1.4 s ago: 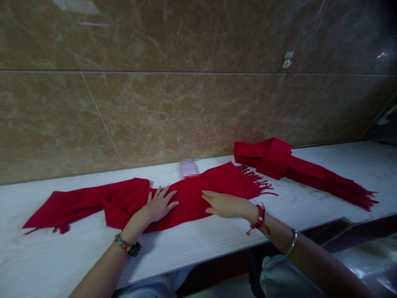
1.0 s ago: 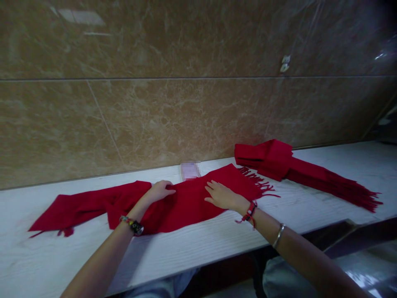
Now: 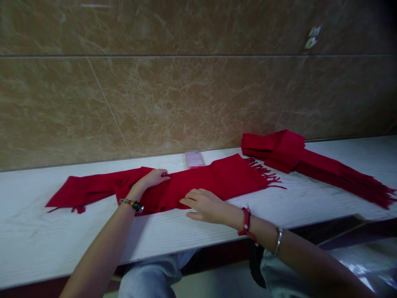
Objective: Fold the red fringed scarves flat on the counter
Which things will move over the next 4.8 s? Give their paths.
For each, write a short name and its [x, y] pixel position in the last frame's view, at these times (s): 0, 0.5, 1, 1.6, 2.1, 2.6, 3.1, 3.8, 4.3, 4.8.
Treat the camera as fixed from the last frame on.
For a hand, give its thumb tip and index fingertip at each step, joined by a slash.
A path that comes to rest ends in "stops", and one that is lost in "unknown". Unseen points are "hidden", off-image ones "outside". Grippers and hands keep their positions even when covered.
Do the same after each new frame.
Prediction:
left hand: [170, 178]/[168, 179] [170, 176]/[170, 176] [168, 175]/[170, 175] [169, 175]/[171, 170] [133, 206]/[144, 203] [107, 198]/[115, 184] [150, 211]/[156, 205] [152, 225]/[151, 225] [184, 216]/[188, 213] [188, 214]/[189, 216]
right hand: [188, 211]/[182, 201] [180, 204]/[181, 206] [179, 207]/[177, 209] [181, 210]/[181, 209] [191, 211]/[184, 199] [193, 207]/[186, 203] [195, 196]/[192, 197] [203, 211]/[200, 213] [215, 204]/[215, 206] [217, 205]/[214, 205]

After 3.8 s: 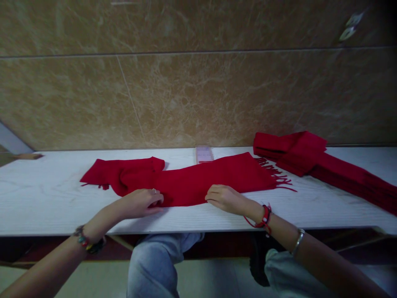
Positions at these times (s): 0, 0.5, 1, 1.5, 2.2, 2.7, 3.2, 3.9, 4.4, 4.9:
red fringed scarf: [177, 184] [172, 179] [172, 179] [167, 177] [170, 182] [171, 184] [170, 187] [167, 187] [167, 190] [166, 193]
left hand: [162, 205]/[162, 206] [190, 202]/[194, 200] [195, 200]/[195, 202] [192, 186]/[195, 179] [181, 169]/[177, 170] [180, 172]/[183, 162] [183, 173]/[185, 162] [176, 174]/[181, 173] [174, 178]/[180, 174] [175, 188]/[183, 175]
right hand: [208, 200]/[206, 201] [220, 195]/[220, 197] [222, 197]/[219, 196] [212, 199]/[209, 182] [226, 181]/[226, 166] [199, 202]/[193, 195] [185, 204]/[183, 204] [179, 197]/[179, 199] [178, 202]/[179, 204] [185, 200]/[181, 198]

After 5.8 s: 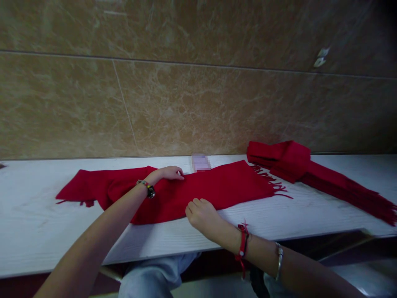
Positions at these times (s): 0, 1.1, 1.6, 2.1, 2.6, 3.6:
red fringed scarf: [166, 197] [208, 171] [217, 184] [206, 174] [191, 170] [188, 168]
left hand: [183, 179]/[182, 178] [233, 143]/[233, 146] [244, 161]/[241, 162] [240, 182]/[239, 173] [214, 172]/[225, 171] [221, 166]/[225, 165]
right hand: [190, 214]/[190, 215] [262, 171]/[257, 172] [274, 188]/[265, 186] [267, 183]/[262, 183] [266, 173]/[262, 175] [260, 173]/[257, 176]

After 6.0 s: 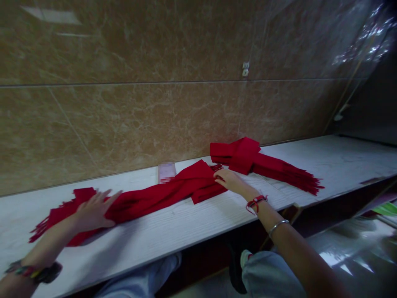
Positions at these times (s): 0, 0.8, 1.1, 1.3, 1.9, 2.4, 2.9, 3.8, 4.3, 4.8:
red fringed scarf: [149, 199] [149, 201] [149, 206] [149, 207] [148, 206] [149, 206] [146, 203] [147, 206] [152, 210] [153, 207]
left hand: [109, 220]/[116, 194] [189, 190]/[193, 188] [190, 201]/[196, 196] [184, 196]/[190, 194] [182, 197]/[188, 195] [181, 198]/[186, 197] [181, 195]/[184, 197] [187, 206]/[189, 206] [176, 173]/[177, 178] [181, 176]/[179, 179]
right hand: [215, 180]/[213, 178] [218, 180]/[213, 181] [221, 184]/[217, 187] [222, 184]/[218, 188] [223, 181]/[218, 184] [222, 183]/[219, 186] [222, 182]/[222, 187] [223, 186]/[221, 188] [197, 174]/[194, 169] [191, 187]/[191, 175]

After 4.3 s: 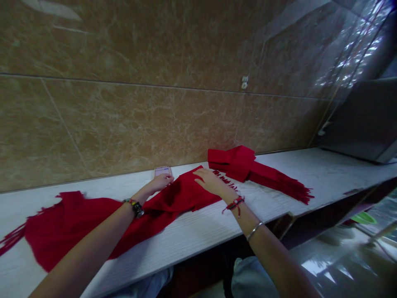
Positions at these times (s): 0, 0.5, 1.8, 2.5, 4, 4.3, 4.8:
red fringed scarf: [148, 217] [148, 213] [138, 208] [138, 214] stops
left hand: [175, 178]/[175, 183] [179, 181]/[177, 184] [167, 207]/[171, 204] [170, 217]/[175, 213] [193, 208]/[195, 197] [187, 213]/[194, 199] [193, 199]/[199, 193]
right hand: [196, 180]/[193, 174] [190, 193]/[189, 180] [197, 204]/[193, 201] [204, 200]/[200, 201] [206, 200]/[201, 200] [213, 196]/[206, 198] [218, 195]/[216, 199]

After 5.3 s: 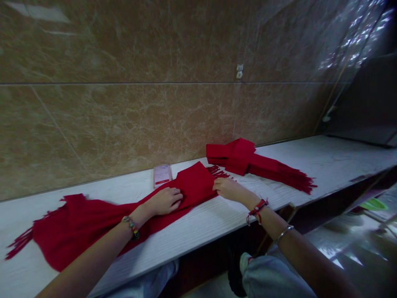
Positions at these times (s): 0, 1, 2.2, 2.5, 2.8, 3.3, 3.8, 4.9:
left hand: [182, 201]/[182, 202] [185, 209]/[189, 199] [182, 208]/[184, 199] [175, 202]/[179, 201] [179, 210]/[180, 210] [183, 213]/[182, 200] [178, 206]/[176, 202] [190, 207]/[193, 206]
right hand: [217, 190]/[215, 194] [217, 189]/[215, 193] [201, 193]/[196, 194] [202, 197]/[198, 198] [203, 197]/[201, 199] [190, 201]/[185, 189] [195, 182]/[192, 176] [182, 170]/[183, 172]

